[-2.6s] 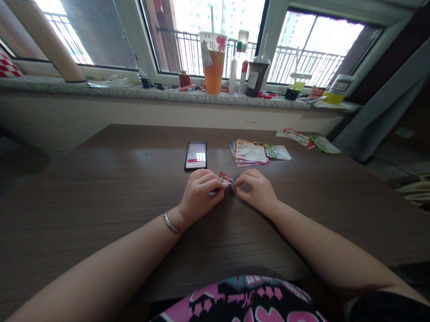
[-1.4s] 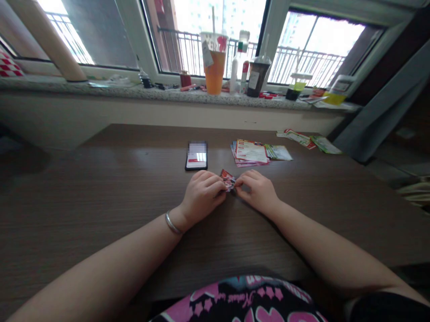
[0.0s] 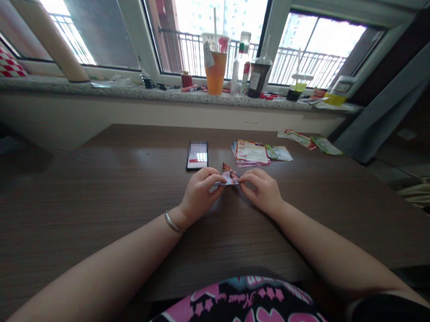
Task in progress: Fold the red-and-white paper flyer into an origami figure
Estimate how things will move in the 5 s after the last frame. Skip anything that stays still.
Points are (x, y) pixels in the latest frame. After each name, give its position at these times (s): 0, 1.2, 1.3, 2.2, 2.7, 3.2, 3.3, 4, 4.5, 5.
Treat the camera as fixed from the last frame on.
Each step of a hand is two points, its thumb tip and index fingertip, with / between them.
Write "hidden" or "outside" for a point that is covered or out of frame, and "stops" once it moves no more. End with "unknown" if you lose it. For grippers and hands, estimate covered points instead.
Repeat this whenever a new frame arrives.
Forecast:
left hand: (224, 184)/(225, 183) (220, 179)/(207, 158) (220, 179)/(210, 160) (222, 179)/(220, 181) (226, 184)/(225, 182) (228, 184)/(227, 182) (229, 186)/(227, 184) (230, 188)/(232, 187) stops
right hand: (241, 183)/(238, 183) (247, 171)/(252, 173) (247, 172)/(252, 173) (241, 177)/(248, 179) (237, 183)/(246, 183) (235, 185)/(235, 180) (234, 185)/(234, 181) (233, 187)/(233, 186) (231, 188)/(232, 182) (229, 189)/(231, 181)

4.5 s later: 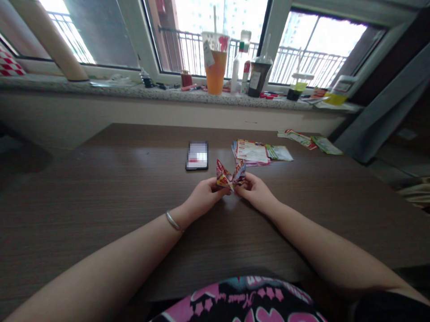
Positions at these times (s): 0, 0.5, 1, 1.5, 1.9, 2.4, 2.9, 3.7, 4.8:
red-and-white folded paper flyer: (231, 178) (230, 177) (230, 178) (230, 179) (231, 182) (232, 185) (231, 186) (231, 189) (232, 189)
left hand: (231, 190)/(231, 188) (231, 191)/(232, 189) (233, 192)/(234, 188) (229, 182)/(228, 182) (225, 179)/(221, 176) (230, 185)/(227, 182) (230, 186)/(227, 183) (229, 186)/(227, 185) (229, 189)/(230, 189)
right hand: (232, 188)/(232, 182) (229, 189)/(231, 182) (230, 193)/(231, 184) (236, 182)/(238, 179) (236, 182)/(241, 184) (233, 186)/(236, 185) (236, 183)/(239, 181) (236, 185)/(235, 183) (236, 189)/(235, 188)

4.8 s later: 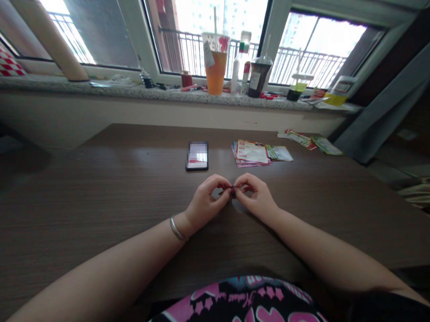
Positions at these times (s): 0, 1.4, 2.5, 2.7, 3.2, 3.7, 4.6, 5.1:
left hand: (229, 190)/(230, 190) (230, 192)/(230, 190) (232, 189)/(228, 185) (232, 189)/(228, 186) (236, 198)/(235, 182) (232, 192)/(234, 182) (226, 187)/(228, 179) (229, 195)/(233, 191)
right hand: (235, 190)/(235, 190) (234, 191)/(234, 191) (231, 189)/(236, 184) (231, 188)/(236, 185) (234, 183)/(240, 181) (232, 184)/(239, 181) (231, 189)/(234, 187) (232, 194)/(234, 191)

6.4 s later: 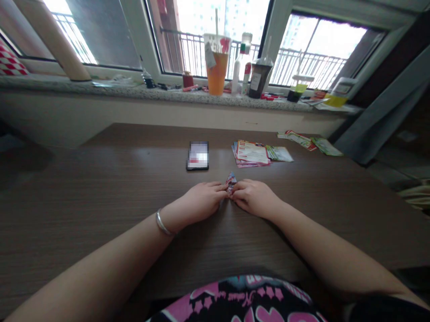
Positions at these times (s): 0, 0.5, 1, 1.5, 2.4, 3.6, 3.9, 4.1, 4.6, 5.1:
left hand: (220, 200)/(234, 195) (220, 201)/(234, 195) (218, 205)/(234, 198) (219, 209)/(235, 198) (222, 207)/(235, 198) (225, 196)/(222, 193) (224, 193)/(219, 194) (223, 192)/(219, 194) (222, 192)/(224, 188) (223, 192)/(226, 188)
right hand: (234, 199)/(230, 200) (235, 195)/(230, 196) (235, 193)/(226, 188) (234, 190)/(227, 183) (235, 187)/(230, 177) (233, 200)/(231, 193) (235, 194)/(234, 194) (235, 192)/(237, 194) (236, 193)/(233, 188) (238, 193)/(235, 189)

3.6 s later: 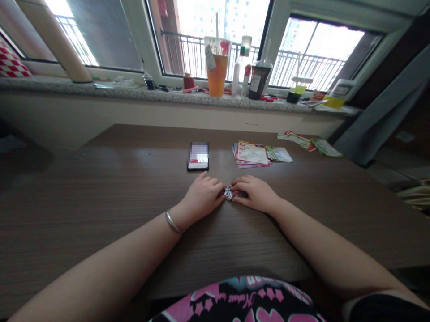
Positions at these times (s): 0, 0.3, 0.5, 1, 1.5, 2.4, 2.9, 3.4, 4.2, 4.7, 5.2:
left hand: (226, 195)/(223, 192) (224, 192)/(220, 194) (224, 192)/(220, 193) (223, 191)/(225, 188) (223, 191)/(227, 188) (220, 192)/(219, 195) (218, 189)/(217, 193) (216, 190)/(217, 191) (219, 191)/(220, 190) (217, 188)/(213, 191) (216, 190)/(218, 191)
right hand: (233, 199)/(231, 193) (236, 194)/(234, 194) (236, 192)/(238, 194) (237, 192)/(233, 187) (238, 192)/(235, 189) (237, 192)/(237, 192) (240, 193)/(240, 192) (234, 193)/(234, 191) (235, 194)/(236, 195) (241, 194)/(240, 194) (241, 194)/(239, 194)

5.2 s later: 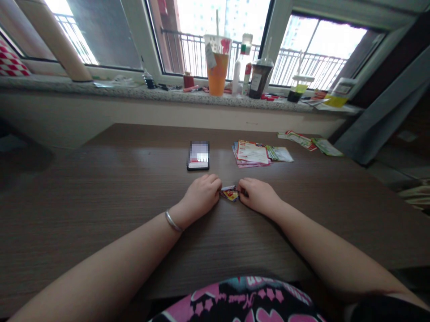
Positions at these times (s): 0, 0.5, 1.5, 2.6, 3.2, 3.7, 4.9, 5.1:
left hand: (217, 190)/(219, 191) (220, 189)/(227, 192) (226, 193)/(229, 193) (221, 196)/(227, 196) (212, 196)/(211, 201) (214, 195)/(208, 199) (225, 192)/(225, 182) (226, 187)/(227, 190)

